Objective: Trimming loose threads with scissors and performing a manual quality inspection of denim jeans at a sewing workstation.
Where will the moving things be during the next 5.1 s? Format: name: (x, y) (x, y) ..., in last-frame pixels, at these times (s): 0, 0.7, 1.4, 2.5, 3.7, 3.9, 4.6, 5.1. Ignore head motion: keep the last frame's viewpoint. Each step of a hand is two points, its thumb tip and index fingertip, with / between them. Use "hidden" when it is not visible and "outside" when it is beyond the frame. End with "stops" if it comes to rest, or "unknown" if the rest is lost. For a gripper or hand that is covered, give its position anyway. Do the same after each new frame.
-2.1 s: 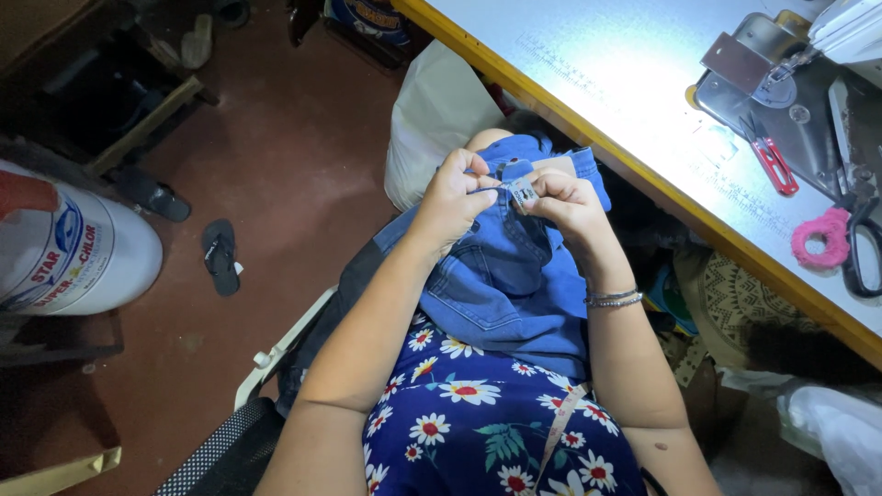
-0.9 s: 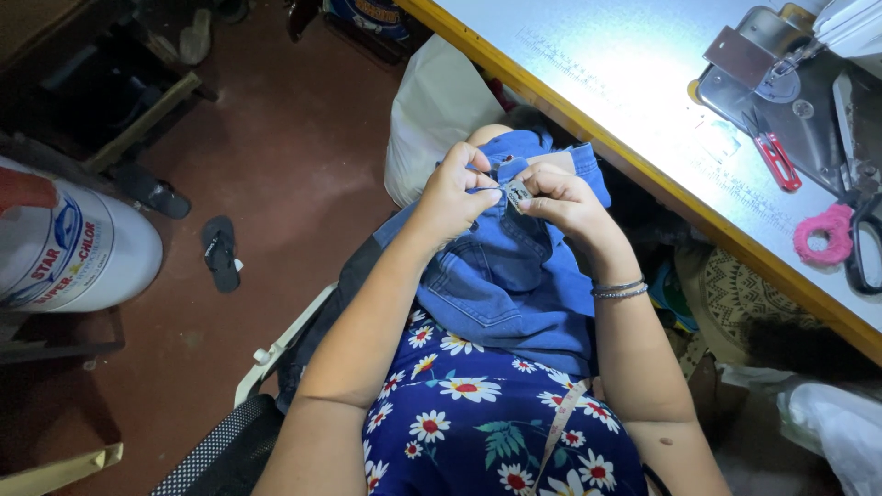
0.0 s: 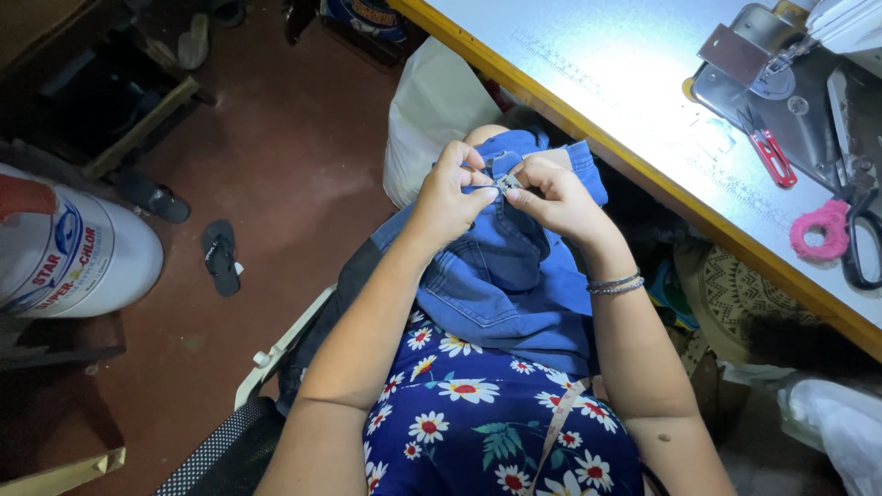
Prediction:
left hand: (490, 194)/(479, 168) (491, 199)/(484, 197) (489, 198)/(487, 210) (484, 189)/(485, 196) (487, 187)/(487, 191) (486, 187)/(484, 191) stops

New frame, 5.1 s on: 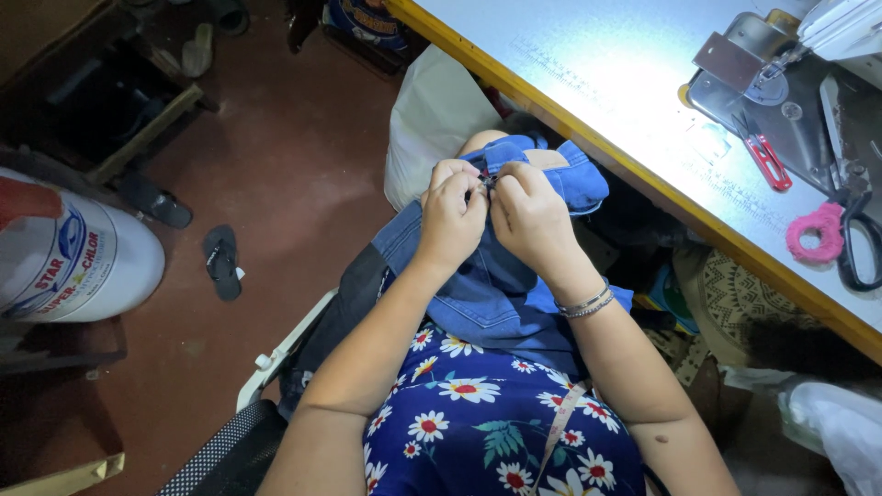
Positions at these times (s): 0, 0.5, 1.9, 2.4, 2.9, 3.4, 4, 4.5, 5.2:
blue denim jeans: (496, 267) (502, 267) (505, 259) (512, 250) (509, 241) stops
double-edge razor blade: (492, 186) (508, 177) (544, 153) (529, 163) (524, 172) stops
left hand: (480, 190)/(478, 199) (474, 191)/(476, 199) (497, 180)/(500, 181) (505, 174)/(506, 176) (502, 170)/(503, 177) (501, 171)/(503, 177) stops
right hand: (495, 187)/(504, 196) (504, 179)/(508, 192) (542, 162)/(540, 162) (523, 170)/(528, 179) (520, 178)/(528, 186) stops

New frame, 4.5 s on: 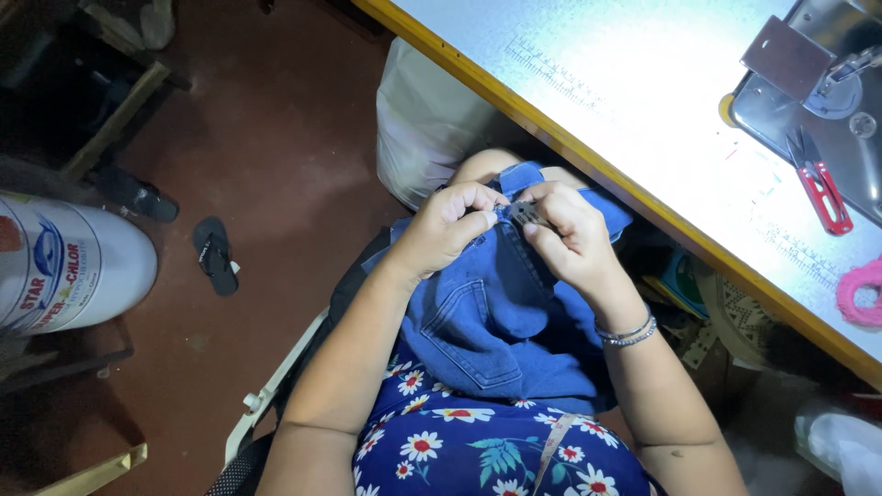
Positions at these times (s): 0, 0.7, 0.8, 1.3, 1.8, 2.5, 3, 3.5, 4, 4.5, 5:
double-edge razor blade: (524, 215) (518, 216) (522, 213) (530, 219) (544, 226) (524, 231) (515, 229) (527, 226) (547, 217) (509, 257) (545, 223)
left hand: (495, 216)/(493, 222) (495, 216)/(492, 221) (494, 217)/(490, 222) (499, 215)/(496, 223) (502, 225)/(494, 238) (496, 229)/(495, 233) (496, 226)/(494, 230) (497, 230)/(495, 233) (487, 223)/(480, 230) (464, 218)/(454, 221) (486, 241)/(483, 241)
right hand: (522, 222)/(538, 233) (518, 225)/(537, 234) (523, 224)/(540, 235) (532, 229)/(537, 237) (538, 239)/(543, 253) (520, 239)/(533, 246) (516, 235)/(529, 244) (523, 235)/(543, 245) (538, 230)/(532, 233) (504, 264)/(496, 270) (535, 231)/(531, 236)

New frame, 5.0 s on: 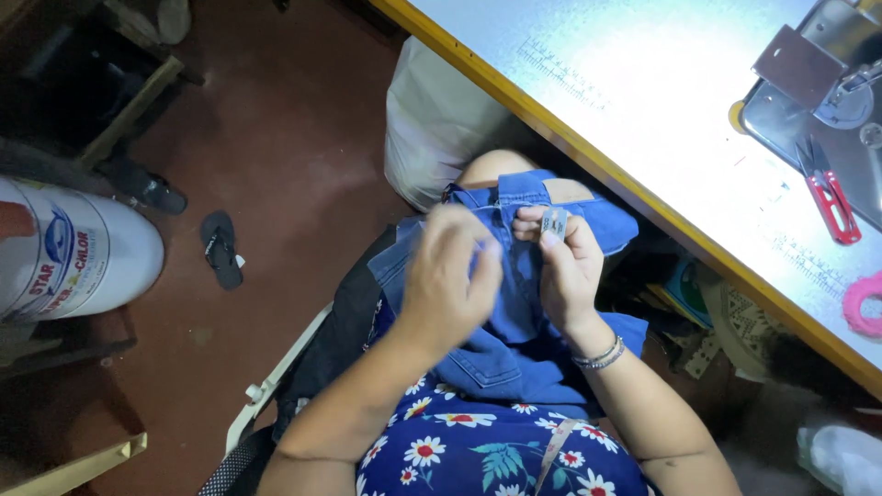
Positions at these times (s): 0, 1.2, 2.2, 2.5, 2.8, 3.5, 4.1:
double-edge razor blade: (554, 225) (552, 232) (546, 238) (527, 219) (517, 227) (510, 230) (509, 236)
left hand: (495, 240)/(492, 240) (414, 313)/(385, 323) (503, 219)/(489, 228) (497, 224)/(490, 227) (493, 224)/(489, 228) (487, 222)/(483, 243) (480, 226)/(481, 242)
right hand: (544, 233)/(539, 238) (541, 238)/(534, 239) (533, 245)/(531, 249) (521, 226)/(537, 240) (514, 232)/(526, 239) (509, 236)/(520, 243) (509, 242)/(522, 250)

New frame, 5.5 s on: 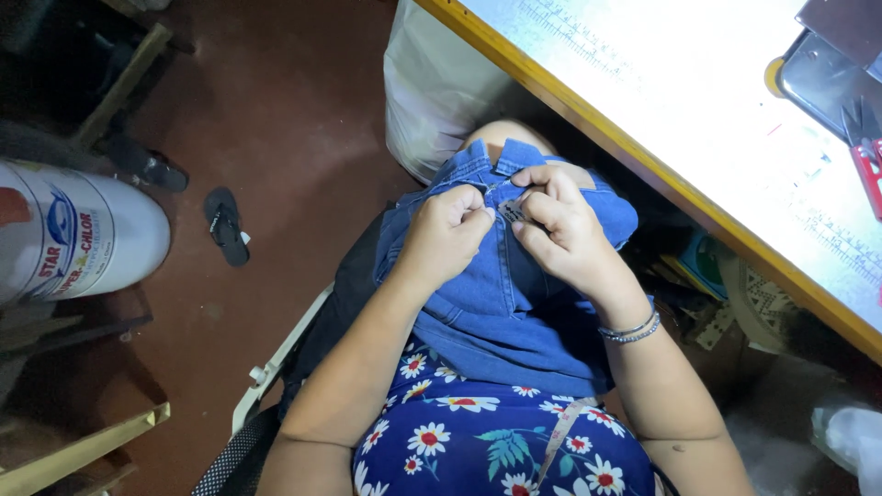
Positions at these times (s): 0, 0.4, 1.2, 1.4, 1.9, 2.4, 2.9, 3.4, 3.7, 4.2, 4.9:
double-edge razor blade: (513, 214) (507, 214) (507, 215) (507, 215) (510, 218) (509, 224) (540, 205) (517, 228) (511, 229) (509, 233) (529, 198)
left hand: (484, 216)/(486, 228) (481, 218)/(486, 229) (478, 216)/(481, 227) (478, 215)/(480, 227) (474, 218)/(474, 229) (474, 217)/(474, 228) (503, 219)/(477, 236) (484, 228)/(479, 237) (482, 228)/(478, 236) (482, 228)/(479, 240) (479, 205)/(488, 183)
right hand: (513, 223)/(532, 230) (512, 224)/(526, 231) (509, 225)/(527, 234) (508, 226)/(527, 235) (510, 228)/(528, 236) (511, 232)/(527, 238) (532, 219)/(538, 232) (518, 238)/(532, 244) (513, 239)/(531, 246) (514, 241)/(532, 247) (521, 208)/(528, 228)

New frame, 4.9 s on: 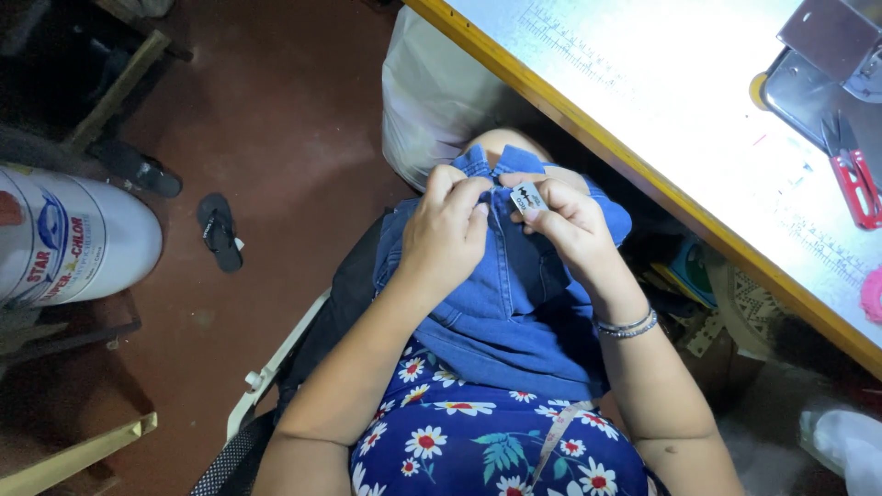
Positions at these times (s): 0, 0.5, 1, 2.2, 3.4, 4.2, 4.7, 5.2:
double-edge razor blade: (528, 200) (520, 195) (534, 202) (552, 261) (526, 294) (557, 256) (547, 224) (555, 218)
left hand: (479, 208)/(487, 186) (482, 199)/(491, 196) (491, 216)/(492, 203) (507, 251)/(511, 234) (493, 251)/(491, 235) (495, 244)/(504, 232) (496, 232)/(492, 226) (502, 229)/(499, 231)
right hand: (520, 210)/(527, 230) (515, 203)/(521, 220) (523, 213)/(536, 228) (544, 266)/(552, 279) (520, 297)/(531, 311) (546, 263)/(549, 278) (540, 238)/(550, 250) (557, 232)/(563, 244)

